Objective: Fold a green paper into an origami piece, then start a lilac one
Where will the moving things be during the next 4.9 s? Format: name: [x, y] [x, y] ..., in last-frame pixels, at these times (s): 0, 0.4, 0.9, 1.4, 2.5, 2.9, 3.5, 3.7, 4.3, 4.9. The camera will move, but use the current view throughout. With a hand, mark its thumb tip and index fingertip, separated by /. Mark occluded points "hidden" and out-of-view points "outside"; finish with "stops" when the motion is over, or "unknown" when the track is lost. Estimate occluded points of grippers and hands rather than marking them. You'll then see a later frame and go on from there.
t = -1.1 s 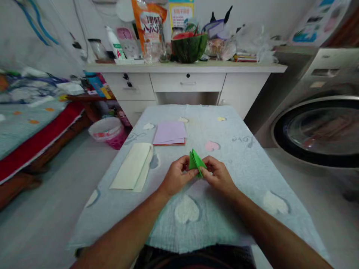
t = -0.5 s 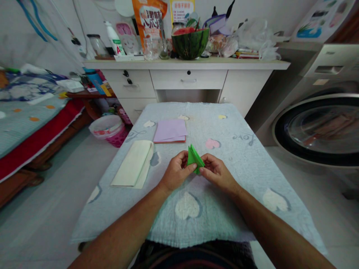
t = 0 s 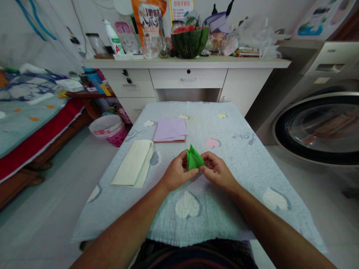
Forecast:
green origami paper: [195, 158] [195, 158] [199, 155] [199, 153] [201, 152] [201, 153] [201, 152] [201, 152] [200, 154] [199, 155]
left hand: [199, 170]/[196, 158] [198, 169]/[193, 149] [200, 169]/[191, 151] [193, 167]/[194, 164] [198, 166]/[195, 161] [195, 164]/[195, 161] [195, 165]/[194, 162] [196, 166]/[195, 161] [199, 170]/[197, 164] [198, 166]/[192, 150]
right hand: [199, 168]/[200, 164] [199, 166]/[201, 164] [200, 163]/[203, 156] [199, 167]/[205, 162] [203, 164]/[203, 162] [200, 164]/[201, 160] [199, 165]/[201, 161] [199, 164]/[201, 161] [198, 164]/[206, 151] [200, 161]/[200, 155]

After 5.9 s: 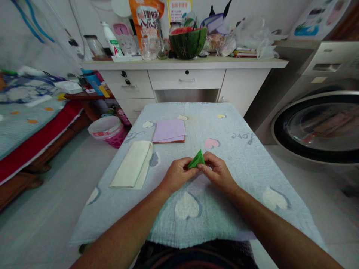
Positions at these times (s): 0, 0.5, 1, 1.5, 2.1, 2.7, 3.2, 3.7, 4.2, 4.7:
green origami paper: [197, 161] [199, 164] [199, 169] [200, 171] [197, 166] [196, 167] [196, 164] [199, 163] [201, 163] [194, 163]
left hand: [201, 169]/[198, 169] [200, 172]/[199, 171] [202, 173]/[199, 176] [202, 175]/[197, 178] [201, 171]/[199, 174] [201, 170]/[202, 170] [198, 169]/[199, 166] [194, 167]/[197, 164] [196, 168]/[199, 165] [194, 165]/[197, 162]
right hand: [199, 165]/[199, 166] [205, 163]/[202, 158] [204, 165]/[204, 166] [206, 165]/[204, 169] [199, 171]/[202, 168] [200, 169]/[201, 170] [201, 168]/[201, 159] [202, 166]/[203, 164] [206, 164]/[205, 164] [201, 166]/[200, 154]

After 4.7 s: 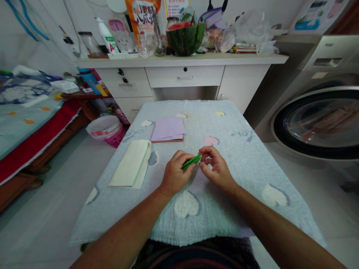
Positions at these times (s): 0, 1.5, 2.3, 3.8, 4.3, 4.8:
green origami paper: [192, 161] [197, 163] [198, 166] [197, 169] [197, 169] [196, 166]
left hand: [193, 163]/[196, 160] [193, 165]/[194, 163] [191, 167]/[194, 165] [193, 168]/[195, 168] [192, 169]/[195, 168] [200, 173]/[195, 157]
right hand: [200, 164]/[199, 152] [200, 166]/[197, 167] [200, 171]/[195, 171] [199, 173]/[194, 173] [199, 174]/[195, 174] [196, 171]/[195, 171]

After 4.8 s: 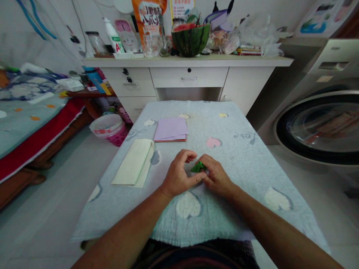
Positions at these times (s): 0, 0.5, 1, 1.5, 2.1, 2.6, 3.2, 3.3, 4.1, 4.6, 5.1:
green origami paper: [199, 167] [201, 166] [200, 166] [198, 165] [199, 173] [201, 174] [202, 176] [202, 176] [197, 171] [197, 170] [199, 173]
left hand: [203, 174]/[198, 158] [199, 167]/[198, 168] [199, 168]/[200, 168] [198, 167]/[200, 166] [199, 167]/[197, 159] [202, 167]/[202, 169] [204, 170]/[204, 172] [203, 170]/[204, 172] [199, 170]/[200, 172] [201, 171]/[201, 172] [203, 170]/[200, 175]
right hand: [199, 172]/[198, 173] [200, 173]/[198, 173] [199, 172]/[193, 172] [203, 166]/[199, 168] [203, 165]/[201, 165] [205, 164]/[204, 167] [206, 167]/[207, 169] [206, 167]/[207, 169] [201, 172]/[203, 170] [203, 167]/[205, 169] [201, 167]/[205, 169]

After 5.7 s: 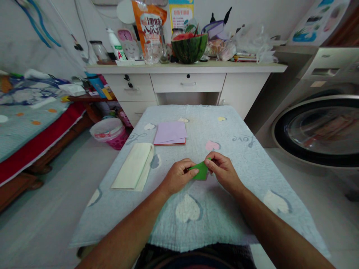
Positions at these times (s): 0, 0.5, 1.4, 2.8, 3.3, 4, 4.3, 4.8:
left hand: [199, 171]/[198, 175] [195, 169]/[195, 159] [194, 181]/[198, 179] [194, 184]/[196, 182] [194, 187]/[197, 183] [192, 190]/[197, 183] [191, 191]/[195, 187] [198, 178]/[194, 163]
right hand: [204, 162]/[206, 165] [200, 162]/[204, 152] [196, 163]/[206, 149] [199, 160]/[209, 145] [205, 156]/[211, 145] [197, 165]/[200, 149] [203, 159]/[204, 147] [203, 160]/[201, 157]

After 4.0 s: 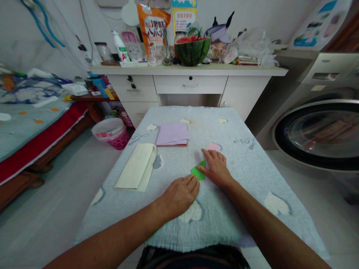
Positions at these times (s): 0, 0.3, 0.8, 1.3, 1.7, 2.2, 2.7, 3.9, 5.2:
green origami paper: [199, 172] [199, 172] [199, 170] [200, 168] [202, 164] [199, 168] stops
left hand: [194, 191]/[198, 184] [193, 192]/[197, 188] [200, 179]/[196, 164] [197, 173]/[196, 170] [194, 166]/[197, 164] [195, 174]/[198, 166] [196, 173]/[198, 168] [194, 166]/[195, 166] [194, 164]/[194, 165]
right hand: [199, 166]/[202, 150] [204, 160]/[205, 149] [205, 161]/[202, 159] [208, 162]/[207, 155] [205, 166]/[203, 165] [207, 172]/[199, 168] [204, 171]/[198, 167] [204, 163]/[200, 162] [205, 164]/[198, 164]

